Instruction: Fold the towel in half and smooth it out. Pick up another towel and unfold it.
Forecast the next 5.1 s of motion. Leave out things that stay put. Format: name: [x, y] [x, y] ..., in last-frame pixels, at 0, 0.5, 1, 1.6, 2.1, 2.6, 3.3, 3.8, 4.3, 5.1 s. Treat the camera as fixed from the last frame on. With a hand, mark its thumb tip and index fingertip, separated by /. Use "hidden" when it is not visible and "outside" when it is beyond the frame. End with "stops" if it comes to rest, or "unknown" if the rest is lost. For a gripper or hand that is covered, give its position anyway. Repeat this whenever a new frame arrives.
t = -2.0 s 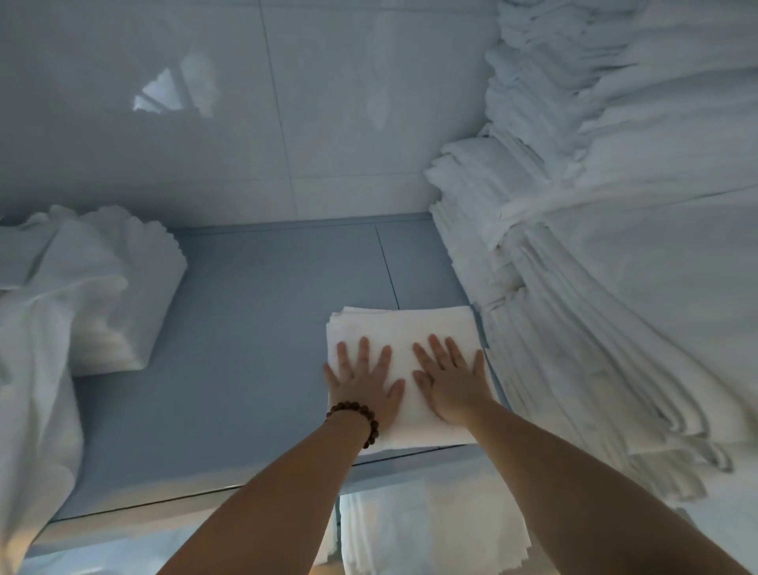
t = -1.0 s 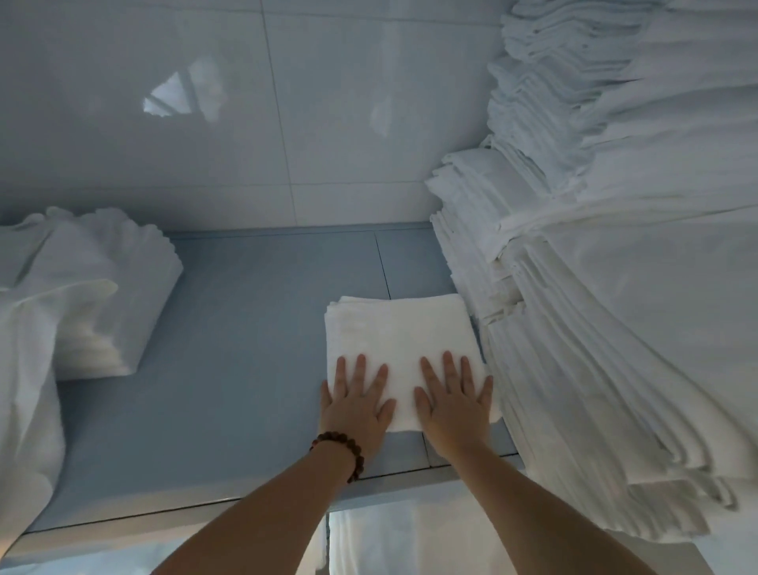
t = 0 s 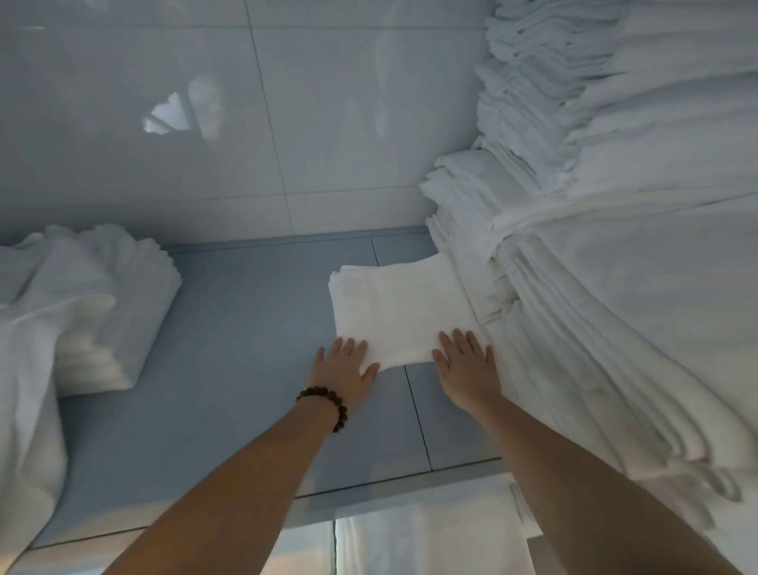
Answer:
white towel with label: [30, 385] [30, 385] [30, 385] [30, 385] [30, 385] [30, 385] outside outside [91, 426] [249, 410]
left hand: [373, 360]/[362, 336] [284, 393]/[270, 368] [105, 465]/[89, 438] outside outside outside outside outside/[13, 290] [123, 260]/[142, 243] [110, 258]/[117, 269]
right hand: [438, 349]/[445, 329] [380, 388]/[394, 360] [225, 426]/[241, 400] [13, 481]/[46, 444] outside outside/[58, 340] [33, 306]/[33, 293] [54, 301]/[45, 290] [251, 234]/[233, 229] [339, 217]/[343, 220]

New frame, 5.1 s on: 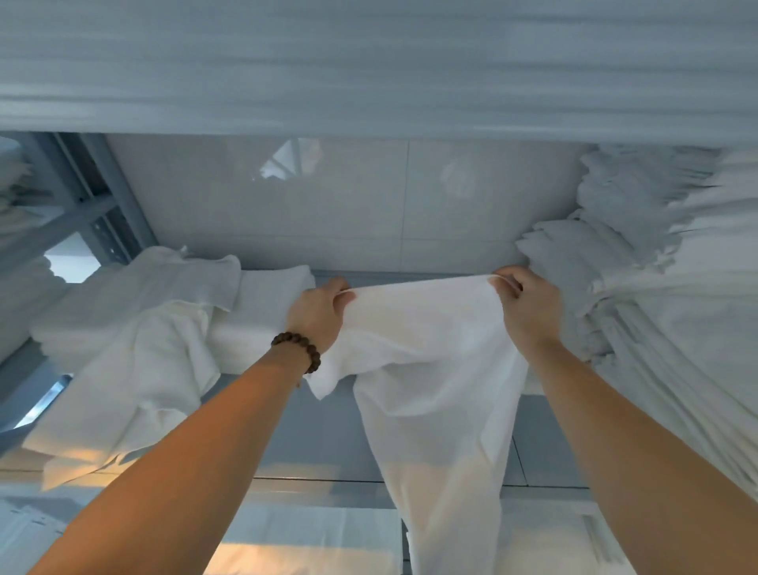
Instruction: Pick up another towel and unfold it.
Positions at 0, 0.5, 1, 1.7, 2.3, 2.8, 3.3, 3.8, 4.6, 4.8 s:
white towel with label: [436, 397] [426, 412] [425, 413] [415, 395] [350, 399] [361, 400] [355, 409] [352, 395] [344, 408] [343, 414]
left hand: [345, 287]/[342, 294] [280, 282]/[275, 289] [316, 269]/[318, 272] [392, 262]/[388, 269] [326, 232]/[319, 243] [304, 235]/[306, 216] [376, 281]/[374, 286] [343, 253]/[341, 255] [338, 287]/[344, 268] [343, 292]/[349, 277]
right hand: [494, 277]/[494, 279] [467, 365]/[479, 370] [479, 308]/[477, 324] [394, 268]/[405, 267] [389, 356]/[390, 355] [385, 315]/[388, 324] [366, 260]/[364, 261] [401, 337]/[411, 340] [381, 309]/[372, 290] [369, 300]/[372, 298]

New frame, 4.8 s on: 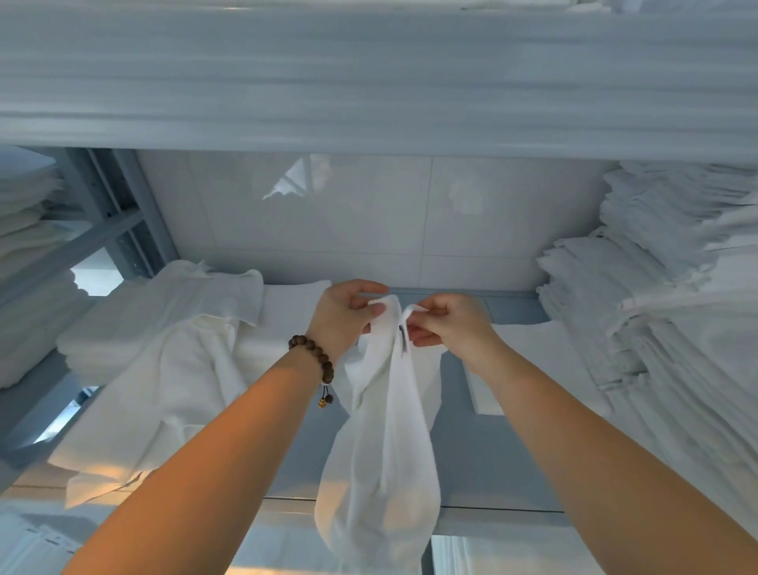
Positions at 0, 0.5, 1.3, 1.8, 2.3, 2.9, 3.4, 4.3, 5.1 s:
white towel with label: [383, 433] [376, 435] [344, 415] [303, 433] [214, 496] outside outside outside outside
left hand: [381, 308]/[388, 292] [384, 321]/[385, 314] [261, 306]/[271, 305] [186, 323]/[203, 319] [47, 343]/[70, 336] outside outside outside outside
right hand: [407, 315]/[409, 314] [373, 323]/[389, 323] [354, 362]/[364, 362] [392, 430]/[406, 425] [396, 527]/[414, 514] [472, 504]/[480, 496] [647, 524]/[639, 491] [656, 547]/[645, 526] [599, 560]/[600, 554]

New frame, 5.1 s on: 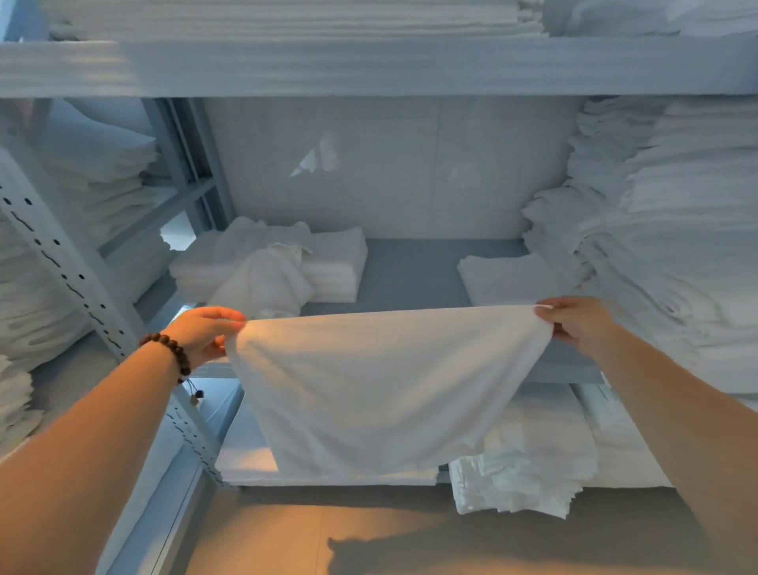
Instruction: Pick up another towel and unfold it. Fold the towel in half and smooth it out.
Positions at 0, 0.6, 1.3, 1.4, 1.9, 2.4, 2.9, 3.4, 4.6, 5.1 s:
white towel with label: [385, 385] [402, 423] [381, 400] [378, 392] [353, 383] [411, 378] [422, 376] [411, 304] [421, 314] [419, 312]
left hand: [244, 330]/[245, 324] [390, 337]/[395, 333] [375, 319]/[382, 315] [369, 312]/[378, 307] [303, 291]/[310, 286] [339, 319]/[342, 315] [350, 305]/[353, 300] [344, 254]/[362, 252] [399, 275]/[393, 256] [422, 334]/[416, 313]
right hand: [537, 312]/[536, 308] [409, 338]/[412, 338] [424, 332]/[429, 329] [432, 361]/[429, 336] [446, 324]/[445, 317] [500, 312]/[496, 309] [502, 309]/[500, 303] [483, 255]/[471, 262] [445, 276]/[442, 262] [429, 324]/[432, 308]

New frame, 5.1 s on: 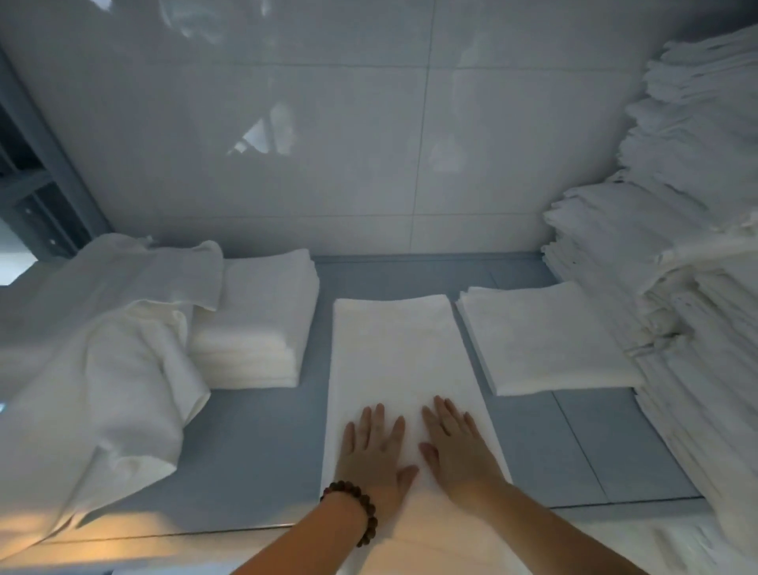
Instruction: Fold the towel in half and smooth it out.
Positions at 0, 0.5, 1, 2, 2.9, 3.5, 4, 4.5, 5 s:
white towel with label: [405, 409] [401, 387] [401, 373] [409, 377] [417, 395] [418, 401] [415, 396] [412, 401] [405, 394]
left hand: [412, 458]/[399, 411] [401, 412]/[389, 372] [349, 435]/[364, 430] [333, 430]/[337, 425] [379, 472]/[379, 460] [377, 423]/[371, 409] [366, 388]/[367, 370] [360, 367]/[368, 357] [373, 335]/[371, 321]
right hand: [423, 436]/[426, 398] [413, 398]/[420, 365] [444, 412]/[430, 398] [512, 470]/[523, 475] [514, 510]/[461, 455] [447, 499]/[433, 450] [408, 450]/[408, 407] [391, 452]/[390, 405] [401, 365]/[403, 336]

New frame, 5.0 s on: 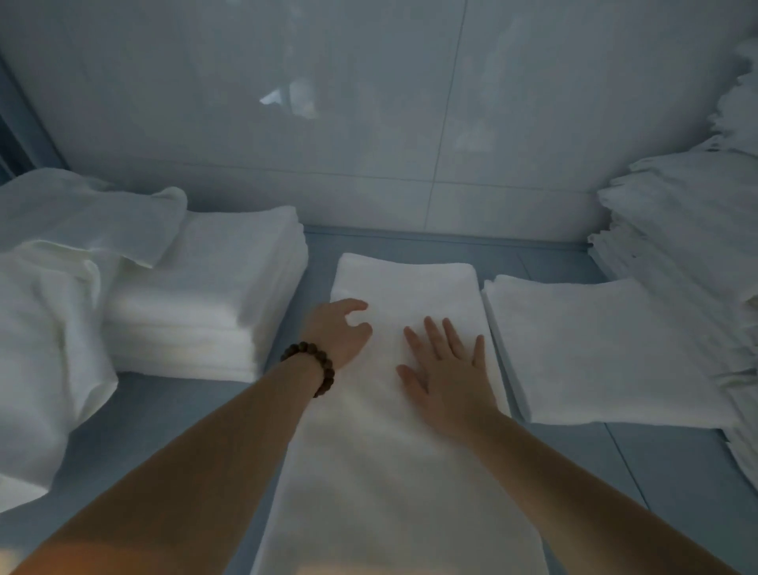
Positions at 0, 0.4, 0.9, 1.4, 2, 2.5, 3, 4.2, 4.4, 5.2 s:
white towel with label: [403, 403] [403, 389] [403, 377] [399, 399] [393, 379] [388, 388] [392, 406] outside hidden outside
left hand: [368, 320]/[367, 302] [396, 318]/[394, 291] [388, 305]/[378, 277] [361, 379]/[350, 338] [383, 422]/[379, 376] [354, 506]/[346, 440] outside/[354, 511] unknown
right hand: [400, 364]/[407, 325] [400, 318]/[396, 291] [413, 294]/[423, 273] [428, 383]/[438, 347] [405, 412]/[415, 370] [444, 497]/[453, 438] outside/[426, 513] outside unknown

